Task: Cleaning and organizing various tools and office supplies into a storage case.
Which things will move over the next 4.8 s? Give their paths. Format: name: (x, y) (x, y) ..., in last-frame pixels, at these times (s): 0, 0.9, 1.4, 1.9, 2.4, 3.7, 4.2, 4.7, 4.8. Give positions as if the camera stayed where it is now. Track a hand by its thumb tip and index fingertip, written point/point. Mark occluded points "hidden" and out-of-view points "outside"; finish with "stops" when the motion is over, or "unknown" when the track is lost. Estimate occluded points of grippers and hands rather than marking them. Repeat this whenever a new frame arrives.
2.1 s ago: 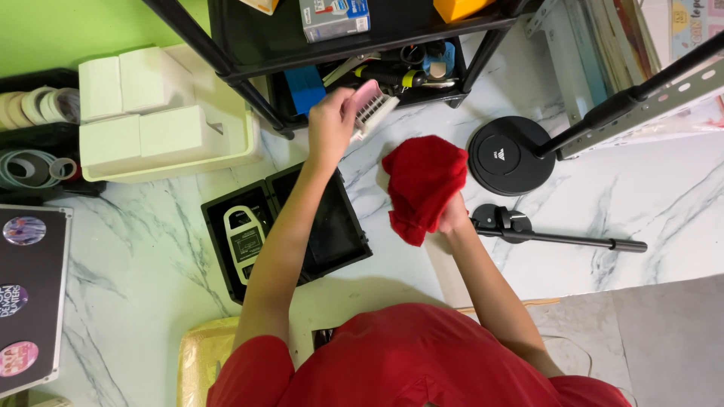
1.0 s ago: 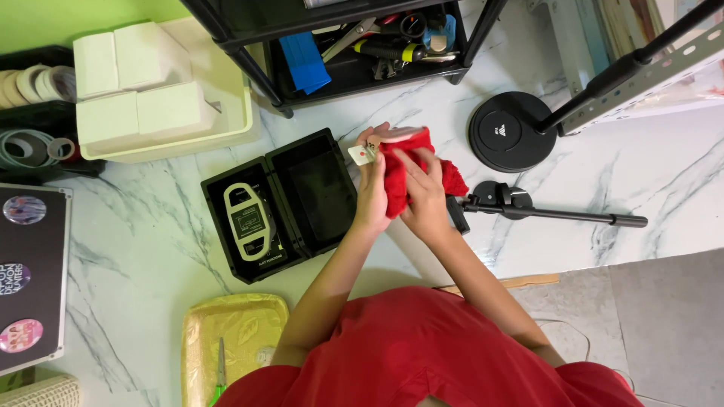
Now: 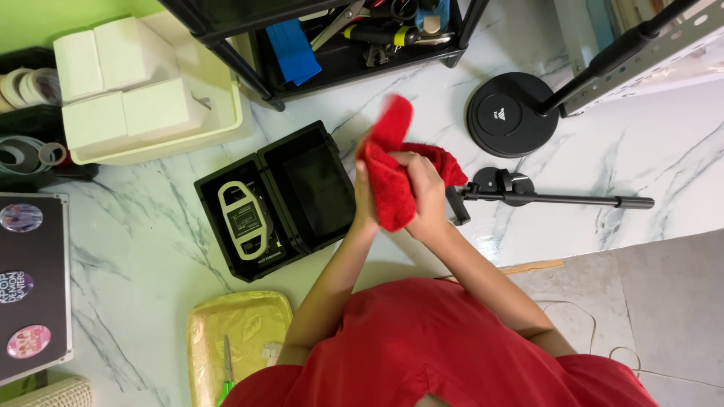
red cleaning cloth: (396, 175) (436, 175) (416, 164) (412, 170) (417, 177) (417, 169) (425, 149) stops
pink and white hole punch: (369, 145) (401, 197) (394, 198) (365, 182) (324, 165) (315, 158) stops
left hand: (355, 161)/(376, 126) (386, 148)/(412, 155) (378, 157)/(397, 154) (349, 170)/(358, 169) (322, 171)/(322, 165) (346, 157)/(351, 146) (432, 75)/(434, 60) (437, 35)/(413, 13) (435, 36)/(412, 13)
right hand: (384, 187)/(391, 158) (417, 181)/(414, 168) (405, 161)/(402, 146) (395, 169)/(390, 154) (382, 190)/(377, 181) (421, 155)/(399, 152) (463, 131)/(437, 119) (460, 126)/(435, 119) (457, 126)/(437, 119)

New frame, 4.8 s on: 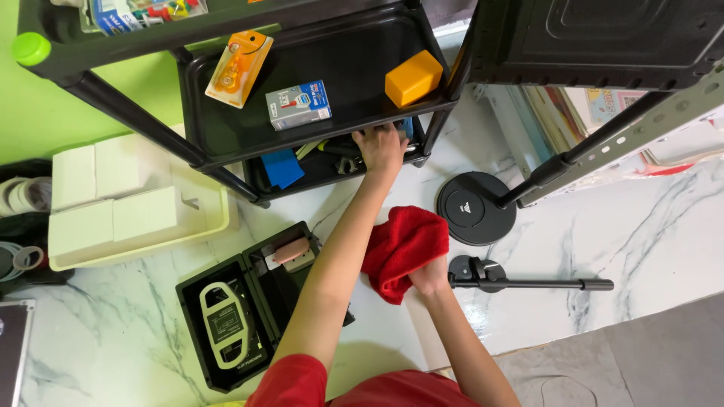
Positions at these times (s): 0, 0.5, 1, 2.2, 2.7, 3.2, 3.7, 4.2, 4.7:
red cleaning cloth: (405, 246) (399, 253) (399, 254) (406, 293) (403, 297) (393, 289) stops
light blue corner punch: (406, 128) (394, 140) (376, 167) (366, 337) (366, 365) (300, 316) (304, 305) (302, 319) (307, 328)
left hand: (404, 142)/(382, 124) (379, 131)/(375, 138) (361, 159)/(357, 155) (382, 299)/(361, 270) (383, 328)/(370, 296) (301, 286)/(301, 270) (312, 301)/(298, 295) (328, 316)/(316, 295) (321, 327)/(307, 308)
right hand: (431, 227)/(411, 220) (428, 230)/(405, 224) (432, 230)/(405, 220) (387, 269)/(384, 267) (386, 275)/(373, 274) (397, 275)/(380, 277) (379, 277)/(368, 280) (375, 283)/(365, 287) (377, 281)/(365, 281)

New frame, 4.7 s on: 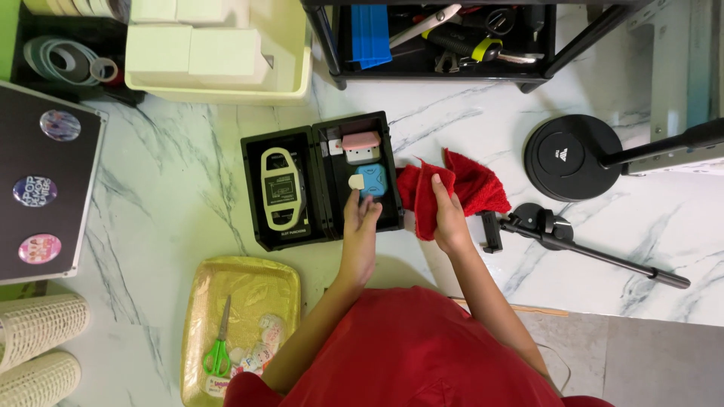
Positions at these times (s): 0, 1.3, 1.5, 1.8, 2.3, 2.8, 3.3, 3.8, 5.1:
red cleaning cloth: (452, 190) (461, 170) (462, 171) (483, 166) (467, 174) (457, 206) (452, 181) (445, 207) (430, 213)
blue plastic squeegee: (370, 34) (387, 46) (398, 44) (436, 88) (434, 141) (431, 192) (446, 226) (395, 248) (278, 195)
left hand: (374, 205)/(362, 189) (377, 66)/(378, 45) (375, 55)/(376, 41) (405, 105)/(403, 105) (426, 185)/(427, 191) (399, 183)/(405, 191) (420, 201)/(425, 214) (382, 208)/(408, 203) (275, 211)/(275, 200)
right hand: (439, 177)/(425, 178) (462, 171)/(461, 146) (473, 167)/(470, 142) (514, 165)/(497, 142) (436, 199)/(437, 163) (429, 237)/(420, 204) (463, 164)/(461, 162) (403, 265)/(396, 230) (422, 196)/(413, 206)

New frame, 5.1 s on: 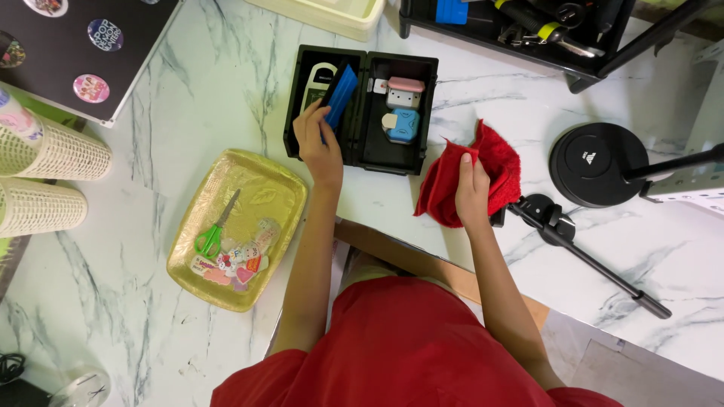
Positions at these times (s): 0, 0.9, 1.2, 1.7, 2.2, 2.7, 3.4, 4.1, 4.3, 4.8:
red cleaning cloth: (469, 175) (468, 134) (464, 135) (462, 137) (464, 140) (476, 129) (474, 144) (443, 156) (448, 160) (442, 161)
blue plastic squeegee: (340, 95) (339, 117) (339, 117) (339, 117) (339, 117) (339, 117) (339, 117) (339, 117) (339, 117) hidden
blue plastic squeegee: (451, 11) (451, 11) (451, 11) outside (439, 3) (454, 50) (445, 149) (393, 140) (368, 138) (331, 118)
left hand: (322, 120)/(327, 109) (367, 122)/(369, 113) (432, 81)/(434, 77) (460, 27)/(429, 0) (453, 35)/(414, 2) (433, 52)/(427, 41) (436, 127)/(443, 132) (379, 125)/(411, 123) (348, 125)/(339, 118) (328, 134)/(319, 113)
right hand: (468, 156)/(455, 165) (514, 86)/(478, 82) (502, 80)/(476, 80) (495, 84)/(473, 83) (499, 87)/(477, 86) (508, 92)/(496, 70) (482, 98)/(490, 100) (416, 170)/(399, 146) (432, 162)/(422, 148) (448, 154)/(439, 141)

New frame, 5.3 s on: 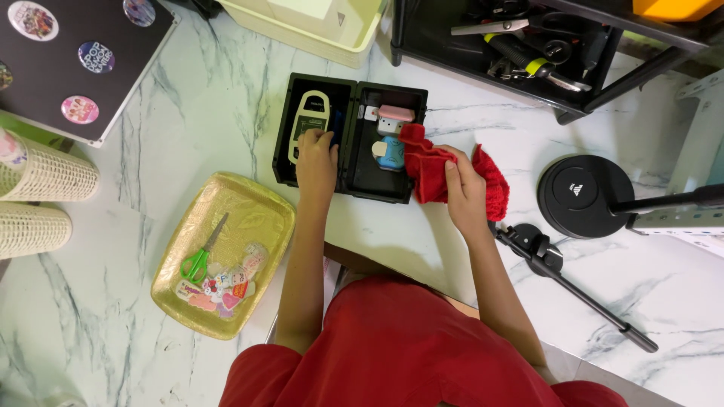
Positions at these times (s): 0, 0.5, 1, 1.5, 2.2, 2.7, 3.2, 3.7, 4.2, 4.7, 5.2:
red cleaning cloth: (447, 173) (461, 160) (486, 157) (491, 152) (485, 170) (478, 180) (476, 191) (461, 190) stops
blue plastic squeegee: (337, 127) (342, 148) stops
small white square tool: hidden hidden hidden hidden hidden hidden (436, 186) (319, 145) (337, 159) (338, 160) (343, 167)
left hand: (334, 147)/(330, 134) (433, 150)/(436, 136) (496, 60)/(500, 46) (491, 30)/(488, 22) (466, 168)/(488, 142) (452, 175)/(462, 150) (441, 202)/(441, 180) (322, 152)/(308, 130) (338, 169)/(328, 142) (335, 170)/(337, 154) (432, 204)/(424, 164)
right hand: (450, 161)/(439, 148) (500, 144)/(480, 129) (515, 139)/(503, 123) (525, 134)/(511, 119) (475, 153)/(496, 139) (477, 162)/(477, 150) (475, 160)/(461, 179) (478, 161)/(452, 171) (470, 162)/(447, 176) (465, 162)/(447, 176) (451, 177)/(442, 165)

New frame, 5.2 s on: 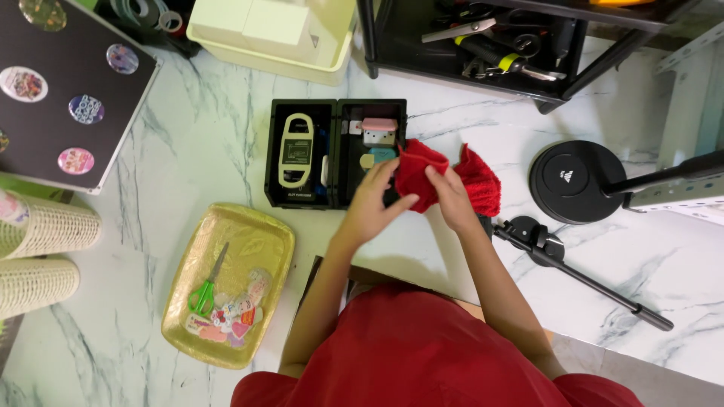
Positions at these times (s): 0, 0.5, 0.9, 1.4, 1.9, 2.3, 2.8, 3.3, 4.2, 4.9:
red cleaning cloth: (441, 177) (470, 168) (511, 171) (513, 166) (508, 171) (494, 166) (484, 176) (481, 172) (470, 173) (466, 184)
black and yellow utility knife: (491, 54) (491, 54) (491, 54) (483, 56) (503, 140) (490, 146) (463, 162) (455, 200) (461, 158) (366, 158)
left hand: (412, 196)/(400, 159) (484, 182)/(482, 167) (512, 117)/(519, 110) (506, 77)/(521, 63) (496, 169)/(521, 159) (485, 209)/(484, 193) (461, 200)/(455, 187) (465, 219)/(459, 204) (458, 191)/(454, 167) (373, 184)/(361, 169)
right hand: (431, 169)/(422, 159) (452, 186)/(454, 171) (526, 160)/(512, 151) (537, 143)/(528, 132) (510, 149)/(498, 139) (493, 156)/(493, 148) (471, 178)/(485, 159) (487, 161)/(482, 159) (470, 165)/(468, 154) (463, 176)/(456, 159)

